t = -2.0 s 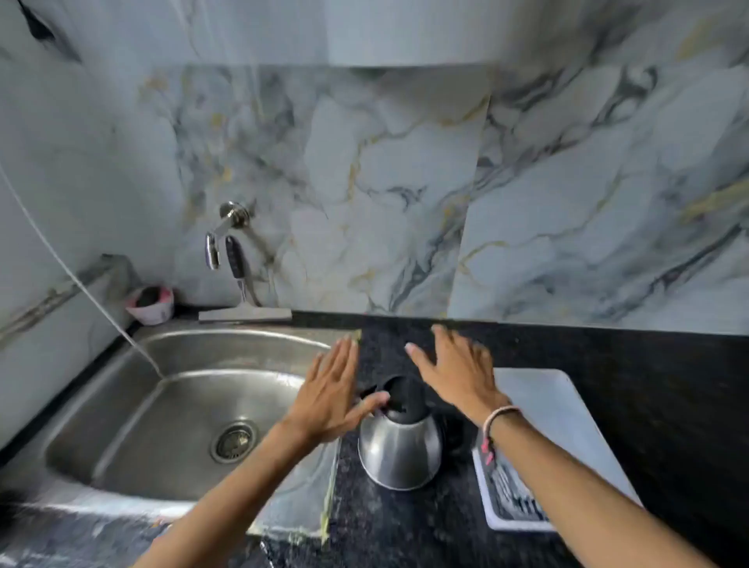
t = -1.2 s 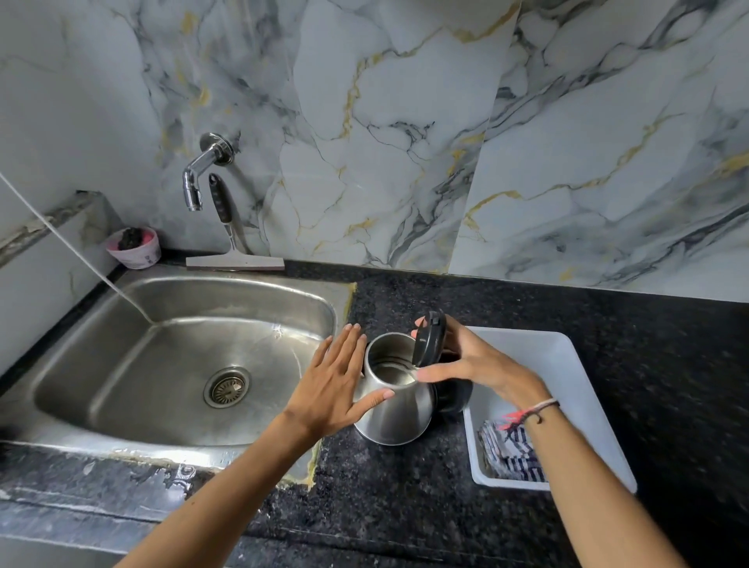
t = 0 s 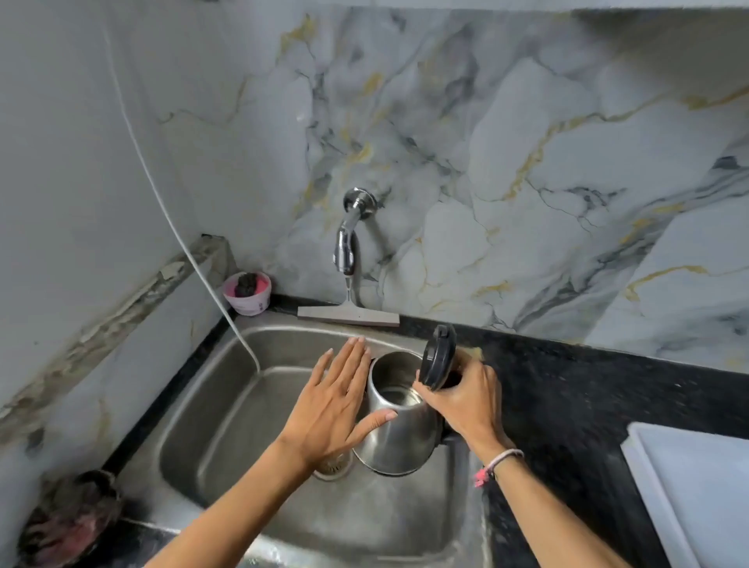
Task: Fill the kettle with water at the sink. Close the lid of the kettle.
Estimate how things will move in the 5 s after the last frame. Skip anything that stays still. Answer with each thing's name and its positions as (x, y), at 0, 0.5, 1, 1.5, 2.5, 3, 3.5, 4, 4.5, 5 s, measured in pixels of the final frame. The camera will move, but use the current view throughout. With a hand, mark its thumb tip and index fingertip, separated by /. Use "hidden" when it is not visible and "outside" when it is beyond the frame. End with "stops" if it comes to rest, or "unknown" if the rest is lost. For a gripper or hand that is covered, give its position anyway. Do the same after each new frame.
steel kettle with black hinged lid: (399, 416) (351, 352) (357, 336) (360, 332) (356, 329) (354, 334) (351, 344) (415, 397) (549, 485) (560, 487)
left hand: (389, 410)/(360, 356) (338, 270)/(330, 266) (350, 257)/(341, 268) (342, 258)/(342, 263) (342, 258)/(343, 263) (340, 260)/(354, 254) (350, 260)/(342, 262) (409, 371)/(383, 322) (541, 487)/(503, 420) (548, 405)/(528, 373)
right hand: (414, 384)/(437, 378) (358, 322)/(381, 318) (364, 305)/(388, 308) (366, 301)/(390, 304) (363, 297)/(388, 303) (360, 302)/(383, 305) (357, 311)/(383, 315) (430, 369)/(451, 363) (575, 454)/(594, 442) (629, 415)/(594, 403)

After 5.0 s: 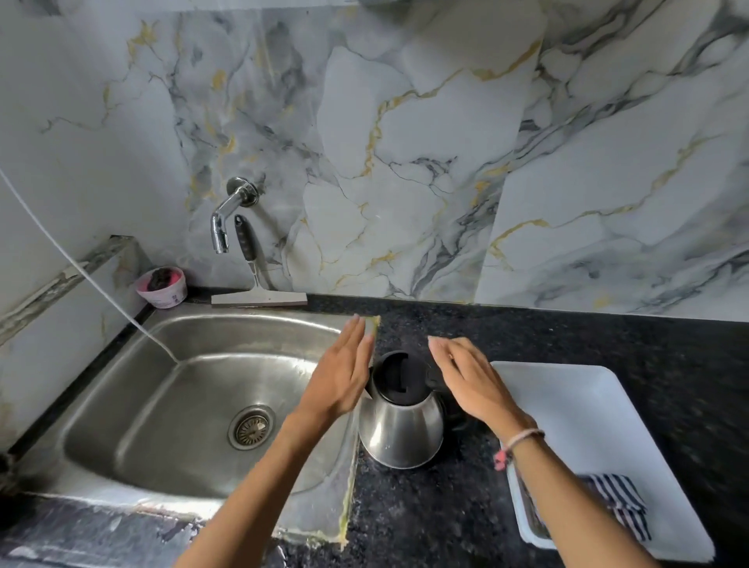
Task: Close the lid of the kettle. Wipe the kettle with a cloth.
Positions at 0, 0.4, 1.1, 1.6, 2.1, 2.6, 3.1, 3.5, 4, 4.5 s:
navy and white striped cloth: (609, 506) (609, 506) (563, 505) (507, 467) (388, 445) (383, 423) (396, 415) (377, 435) (288, 393) (363, 433)
left hand: (366, 340)/(363, 319) (390, 345)/(375, 325) (555, 485)/(560, 465) (502, 453)/(500, 443) (367, 425)/(366, 412) (354, 405)/(346, 387) (375, 423)/(348, 409) (360, 431)/(341, 416) (277, 396)/(273, 377) (331, 409)/(335, 380)
right hand: (434, 341)/(425, 339) (410, 340)/(426, 348) (612, 517)/(596, 471) (587, 471)/(560, 453) (369, 346)/(370, 329) (369, 343)/(370, 330) (369, 345)/(372, 327) (365, 344)/(373, 334) (372, 383)/(392, 357) (389, 354)/(392, 354)

